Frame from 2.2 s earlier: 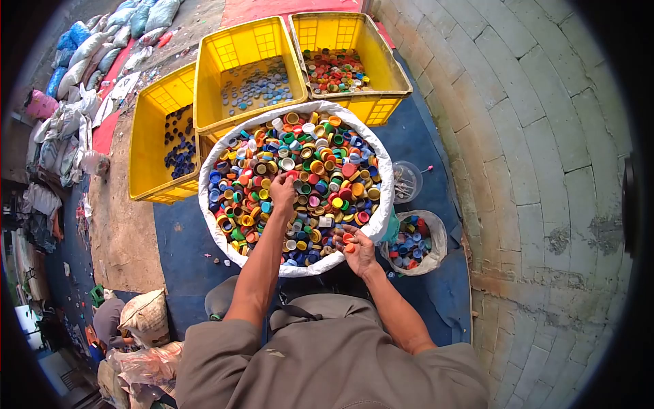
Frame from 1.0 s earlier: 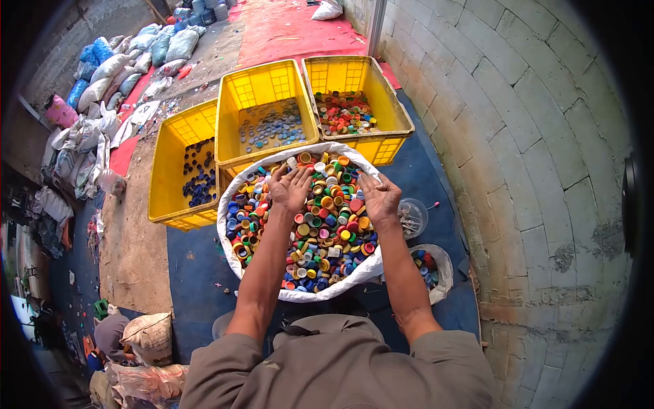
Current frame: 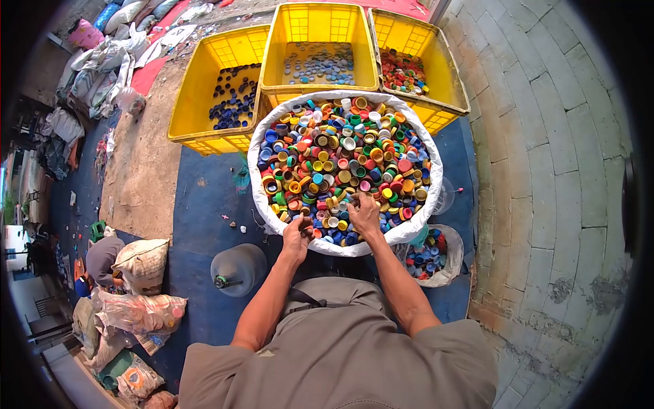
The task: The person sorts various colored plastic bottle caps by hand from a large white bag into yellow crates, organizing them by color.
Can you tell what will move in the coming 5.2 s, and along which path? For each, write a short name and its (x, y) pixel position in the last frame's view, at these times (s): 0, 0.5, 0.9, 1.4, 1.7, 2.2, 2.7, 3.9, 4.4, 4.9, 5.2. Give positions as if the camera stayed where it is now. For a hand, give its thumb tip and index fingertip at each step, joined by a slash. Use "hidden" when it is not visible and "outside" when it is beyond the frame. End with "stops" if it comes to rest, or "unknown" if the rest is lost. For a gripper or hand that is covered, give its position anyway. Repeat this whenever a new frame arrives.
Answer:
bunch of green bottle caps: hidden hidden hidden hidden (350, 220) (344, 232) hidden (305, 195) (356, 213) (356, 209) (361, 208)
bunch of light green bottle caps: hidden hidden hidden hidden hidden hidden (265, 184) hidden hidden (315, 186) (317, 185)
left hand: (300, 215)/(308, 219) (282, 225)/(287, 227) (268, 232)/(271, 233) (278, 217)/(279, 217) (280, 193)/(271, 184) (280, 180)/(276, 163) (257, 181)/(261, 175) (290, 205)/(286, 205) (305, 202)/(304, 194) (305, 187)/(306, 190) (304, 188)/(314, 192)
right hand: (348, 205)/(354, 198) (319, 183)/(325, 166) (310, 171)/(308, 151) (312, 177)/(320, 160) (354, 214)/(350, 207) (344, 225)/(340, 216) (302, 217)/(308, 211) (312, 205)/(314, 190) (357, 224)/(376, 208) (358, 219)/(377, 204) (370, 214)/(372, 204)

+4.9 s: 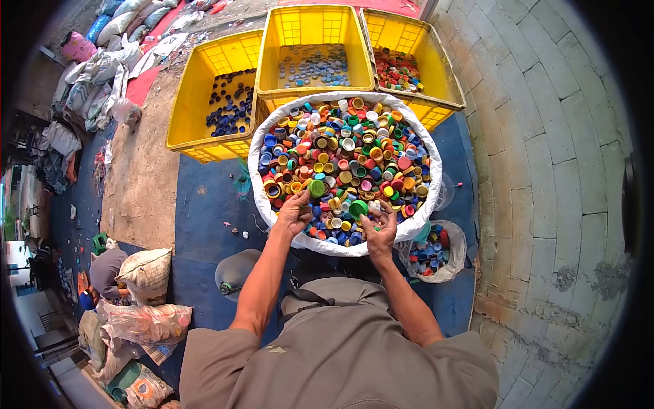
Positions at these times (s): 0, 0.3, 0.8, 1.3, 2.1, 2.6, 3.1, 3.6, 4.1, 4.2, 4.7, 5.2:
bunch of green bottle caps: (359, 209) (364, 207) (384, 222) (394, 218) hidden hidden hidden hidden hidden hidden hidden hidden
bunch of light green bottle caps: (317, 188) (319, 187) (336, 208) (360, 207) hidden hidden hidden hidden hidden hidden hidden hidden
bunch of teal bottle caps: hidden hidden hidden hidden hidden hidden hidden (315, 184) (343, 221) (348, 219) (376, 223) (369, 230)
left hand: (307, 190)/(308, 193) (306, 191)/(317, 194) (327, 196)/(345, 193) (357, 192)/(369, 196) (311, 179)/(325, 187) (308, 215)/(316, 220) (300, 225)/(306, 228) (297, 211)/(303, 211) (335, 219)/(336, 218) (335, 214)/(336, 212) (307, 202)/(295, 185) (308, 199)/(299, 187)
right hand: (362, 218)/(379, 203) (373, 213)/(375, 203) (390, 231)/(384, 212) (400, 227)/(393, 213) (405, 218)/(404, 205) (366, 211)/(369, 209) (319, 186)/(333, 172) (318, 183)/(315, 176) (338, 229)/(341, 217) (346, 224)/(350, 214) (386, 218)/(378, 213) (376, 219)/(369, 220)

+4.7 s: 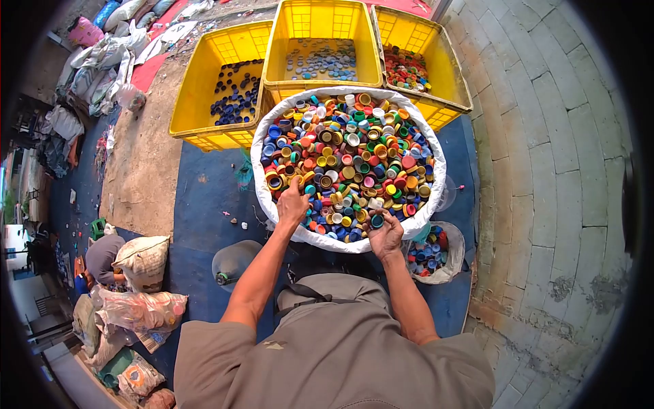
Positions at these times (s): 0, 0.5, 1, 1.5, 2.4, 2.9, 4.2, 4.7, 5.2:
bunch of teal bottle caps: (377, 221) (370, 227) hidden hidden (353, 214) (348, 214) hidden hidden hidden
teal bottle cap: (310, 190) (310, 188) (270, 214) (280, 230) hidden hidden hidden hidden hidden
left hand: (309, 195)/(298, 177) (310, 192)/(301, 180) (264, 204)/(271, 199) (280, 213)/(280, 212) (305, 225)/(310, 209) (308, 198)/(312, 199) (353, 113)/(366, 120) (333, 205)/(338, 216) (333, 215)/(335, 219)
right hand: (387, 216)/(380, 211) (378, 216)/(370, 217) (313, 220)/(318, 207) (304, 215)/(308, 200) (360, 211)/(357, 202) (354, 210)/(351, 202) (440, 169)/(440, 158) (399, 216)/(403, 210) (390, 192)/(403, 181)

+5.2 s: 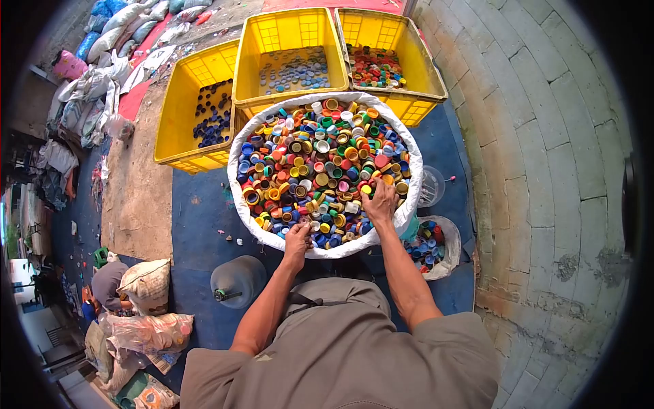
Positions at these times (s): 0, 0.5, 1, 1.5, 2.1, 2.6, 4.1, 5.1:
bunch of yellow bottle caps: hidden hidden (364, 206) (347, 237) (308, 213) hidden (306, 208) (379, 212)
bunch of yellow bottle caps: hidden hidden hidden hidden (252, 223) (251, 259) (260, 217) (349, 196)
left hand: (308, 224)/(310, 227) (304, 223)/(306, 227) (287, 206)/(280, 207) (281, 196)/(265, 192) (237, 209)/(248, 208) (243, 242)/(244, 245) (262, 219)/(254, 211) (348, 177)/(354, 182)
right hand: (364, 194)/(376, 181) (363, 195)/(373, 182) (367, 203)/(360, 199) (355, 227)/(347, 226) (306, 209)/(310, 213) (276, 196)/(283, 178) (306, 216)/(309, 210) (385, 207)/(377, 201)

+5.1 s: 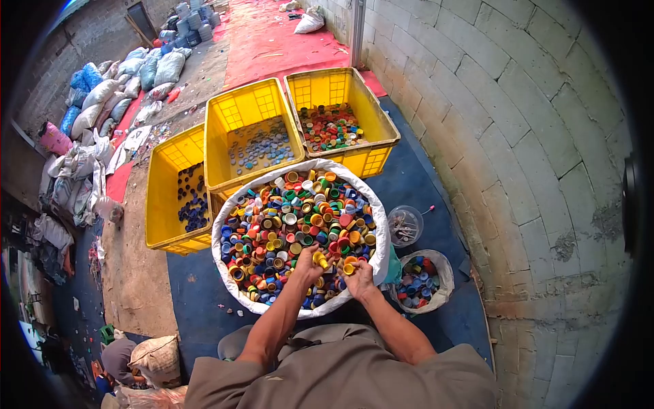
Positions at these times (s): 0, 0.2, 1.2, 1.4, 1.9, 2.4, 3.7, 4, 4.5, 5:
bunch of yellow bottle caps: (349, 268) (343, 166) hidden hidden hidden hidden hidden hidden hidden hidden
bunch of yellow bottle caps: (320, 259) (327, 159) hidden hidden hidden hidden hidden hidden hidden hidden
bunch of orange and red bottle caps: hidden hidden hidden hidden hidden hidden hidden (250, 284) (237, 321) hidden
left hand: (316, 243)/(322, 246) (301, 156)/(317, 171) (257, 291)/(261, 290) (256, 294)/(261, 294) (249, 307)/(252, 307) (249, 302)/(249, 302) (256, 254)/(250, 246) (237, 274)/(240, 267) (232, 312)/(236, 305) (228, 312)/(230, 309)
right hand: (354, 261)/(346, 258) (367, 180)/(352, 170) (307, 280)/(310, 277) (290, 272)/(292, 266) (262, 253)/(252, 237) (259, 252)/(255, 237) (308, 283)/(300, 278) (295, 278)/(290, 281) (243, 269)/(237, 259) (236, 261)/(226, 252)

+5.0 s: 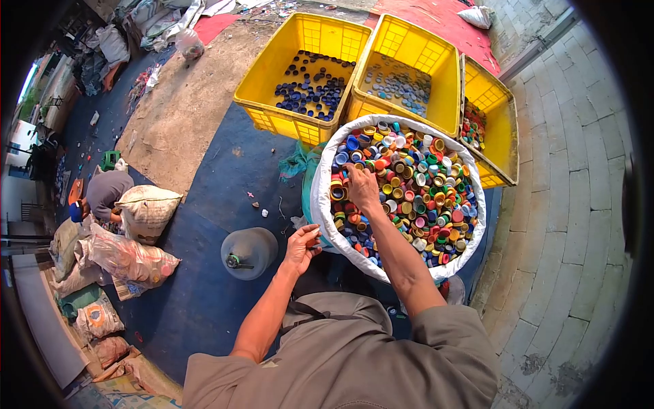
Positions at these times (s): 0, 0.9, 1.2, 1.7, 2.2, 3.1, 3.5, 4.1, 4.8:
bunch of red and orange bottle caps: hidden (395, 254) (396, 256) (395, 258) (404, 256) (436, 263) (437, 267) hidden hidden
bunch of orange and red bottle caps: hidden hidden hidden hidden (384, 215) (420, 253) (413, 247) hidden hidden
left hand: (315, 231)/(317, 227) (351, 206)/(344, 201) (352, 206)/(345, 203) (363, 208)/(348, 205) (383, 207)/(384, 213) (426, 232)/(421, 239) (422, 230)/(424, 236) (515, 137)/(499, 151) (402, 225)/(401, 229)
right hand: (351, 181)/(348, 165) (397, 248)/(393, 241) (398, 252)/(394, 242) (397, 253)/(392, 245) (408, 251)/(401, 241) (433, 264)/(435, 252) (444, 262)/(439, 254) (541, 197)/(542, 189) unknown

